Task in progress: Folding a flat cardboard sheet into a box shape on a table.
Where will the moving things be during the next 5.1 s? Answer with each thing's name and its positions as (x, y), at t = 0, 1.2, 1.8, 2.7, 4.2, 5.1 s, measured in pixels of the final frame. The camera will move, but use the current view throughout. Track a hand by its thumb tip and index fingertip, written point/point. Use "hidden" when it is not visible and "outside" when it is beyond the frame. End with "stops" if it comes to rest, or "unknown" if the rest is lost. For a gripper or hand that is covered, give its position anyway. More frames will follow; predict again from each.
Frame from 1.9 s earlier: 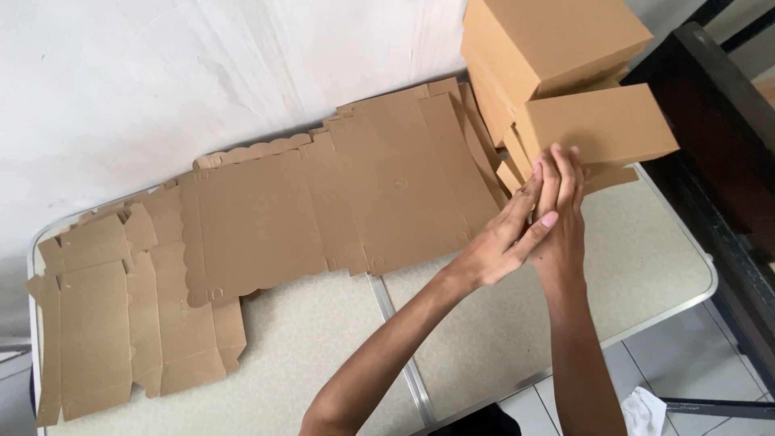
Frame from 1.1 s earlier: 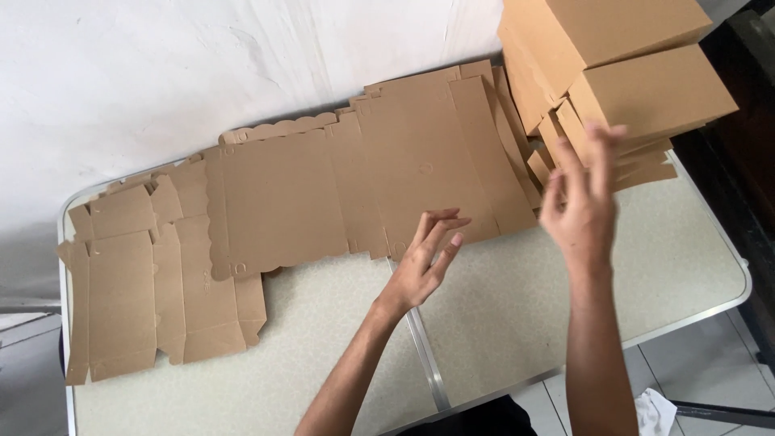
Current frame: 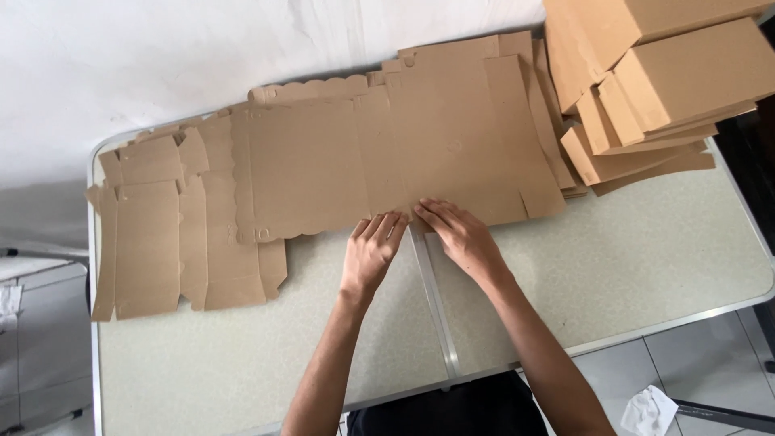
scalloped cardboard box sheet: (396, 151) (388, 199) (382, 205) (379, 213) (355, 199) (314, 224)
left hand: (400, 225)/(404, 221) (344, 271)/(353, 263) (304, 289)/(284, 261) (381, 298)/(386, 281) (395, 239)/(396, 217) (360, 266)/(361, 263)
right hand: (435, 225)/(416, 209) (413, 275)/(401, 247) (423, 257)/(403, 257) (439, 269)/(425, 265) (468, 226)/(476, 201) (482, 276)/(467, 237)

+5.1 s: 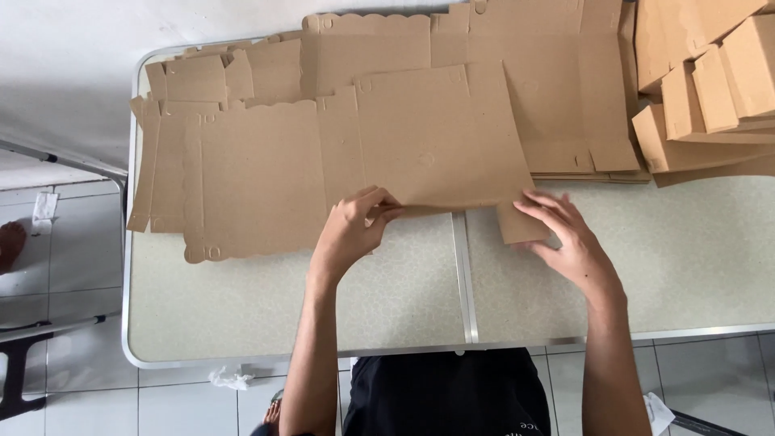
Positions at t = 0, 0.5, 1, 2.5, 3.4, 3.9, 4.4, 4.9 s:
scalloped cardboard box sheet: (360, 163) (361, 162) (360, 160) (360, 158) (356, 155) (357, 157) (376, 179) (377, 184)
left hand: (400, 216)/(401, 212) (426, 237)/(442, 232) (428, 206)/(436, 205) (434, 229)/(436, 203) (419, 248)/(420, 223) (448, 262)/(441, 212) (429, 240)/(428, 223) (445, 273)/(429, 236)
right hand: (522, 247)/(516, 204) (522, 243)/(502, 227) (488, 239)/(496, 198) (447, 216)/(454, 173) (467, 248)/(462, 217) (479, 254)/(480, 206) (446, 268)/(443, 218) (486, 246)/(479, 232)

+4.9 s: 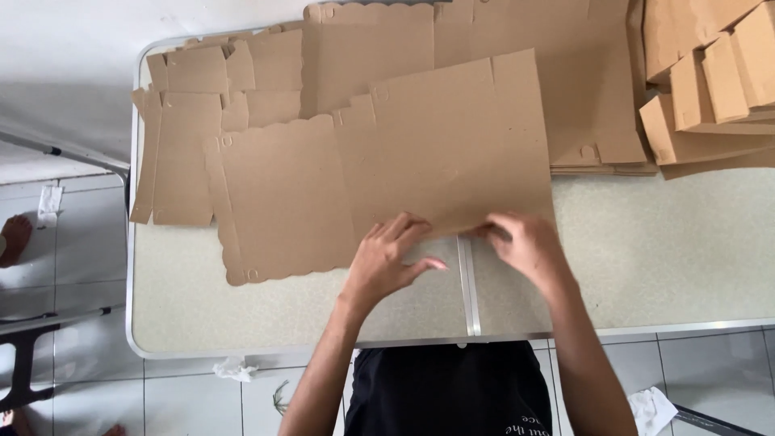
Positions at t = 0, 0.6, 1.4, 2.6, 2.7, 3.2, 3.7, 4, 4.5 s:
scalloped cardboard box sheet: (380, 176) (379, 168) (379, 162) (378, 162) (378, 161) (379, 158) (381, 159) (375, 157) (365, 153)
left hand: (449, 265)/(432, 228) (429, 240)/(443, 207) (457, 247)/(441, 203) (472, 247)/(459, 202) (483, 246)/(472, 201) (476, 242)/(469, 199) (456, 241)/(446, 209) (437, 229)/(435, 210) (441, 222)/(446, 225)
right hand: (490, 239)/(483, 225) (471, 197)/(498, 162) (444, 238)/(442, 197) (472, 235)/(478, 205) (472, 233)/(478, 202) (473, 226)/(472, 201) (471, 226)/(472, 202) (497, 239)/(489, 217) (518, 255)/(512, 218)

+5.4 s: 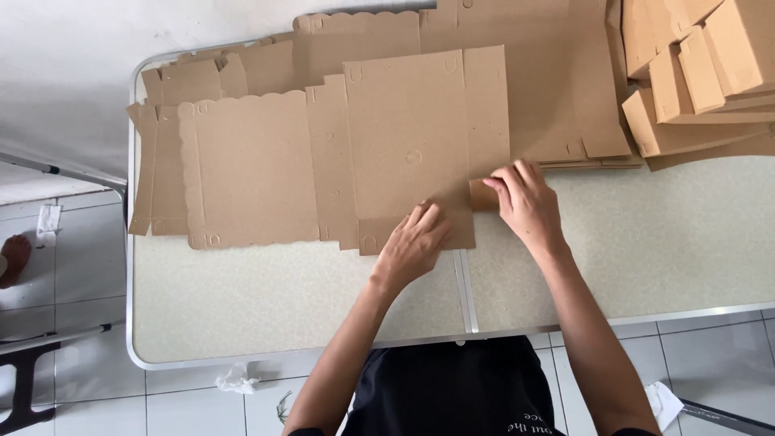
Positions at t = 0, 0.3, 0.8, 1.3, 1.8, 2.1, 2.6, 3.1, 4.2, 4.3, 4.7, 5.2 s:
scalloped cardboard box sheet: (351, 161) (351, 160) (351, 159) (349, 159) (350, 161) (351, 162) (349, 160) (353, 170) (366, 201) (369, 200) (363, 208) (364, 208)
left hand: (446, 239)/(448, 226) (449, 236)/(478, 208) (465, 231)/(478, 201) (467, 230)/(476, 204) (468, 239)/(476, 217) (469, 237)/(475, 213) (470, 231)/(475, 205) (484, 242)/(469, 199) (456, 228)/(461, 218) (442, 195)/(447, 172) (424, 164)/(427, 111) (427, 170)/(424, 121)
right hand: (488, 182)/(497, 183) (487, 173)/(499, 176) (480, 178)/(501, 176) (478, 228)/(475, 202) (482, 223)/(478, 212) (488, 226)/(484, 212) (487, 212)/(488, 211) (498, 234)/(490, 189) (507, 178)/(528, 105) (509, 182)/(525, 96) (507, 154)/(501, 132) (479, 203)/(486, 167)

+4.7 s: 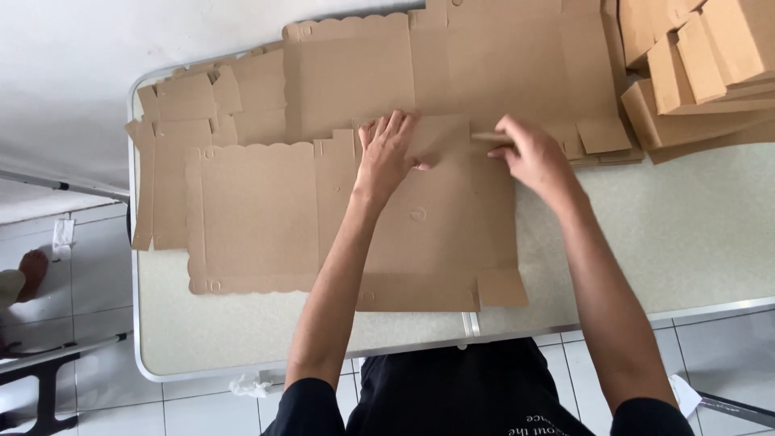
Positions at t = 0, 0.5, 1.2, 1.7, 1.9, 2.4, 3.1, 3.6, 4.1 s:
scalloped cardboard box sheet: (358, 216) (359, 216) (357, 218) (356, 218) (356, 219) (356, 221) (359, 229) stops
left hand: (419, 168)/(418, 115) (422, 174)/(416, 125) (430, 162)/(420, 157) (422, 172)/(423, 170) (423, 182)/(425, 179) (412, 193)/(415, 158) (439, 210)/(417, 166) (423, 205)/(404, 162) (395, 196)/(387, 170)
right hand: (502, 155)/(495, 132) (474, 206)/(480, 169) (469, 183)/(473, 174) (470, 185)/(476, 163) (482, 162)/(479, 147) (434, 188)/(432, 156) (434, 202)/(432, 167) (434, 205)/(433, 160) (437, 198)/(440, 159)

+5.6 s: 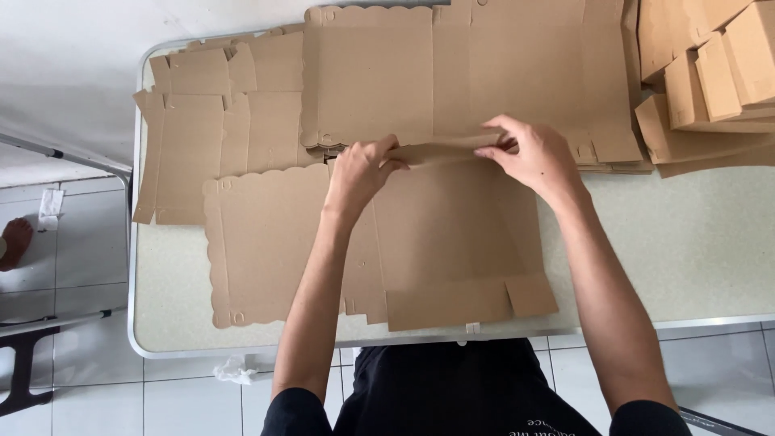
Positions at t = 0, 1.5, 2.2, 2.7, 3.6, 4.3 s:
scalloped cardboard box sheet: (378, 237) (379, 233) (379, 233) (391, 237) (384, 274) (377, 264)
left hand: (402, 169)/(395, 156) (491, 210)/(507, 185) (532, 176)/(483, 126) (524, 173)/(509, 117) (441, 141)/(433, 134) (422, 143)/(434, 138)
right hand: (483, 153)/(482, 128) (525, 211)/(556, 164) (522, 245)/(536, 192) (546, 251)/(551, 172) (510, 213)/(487, 177) (506, 231)/(486, 196)

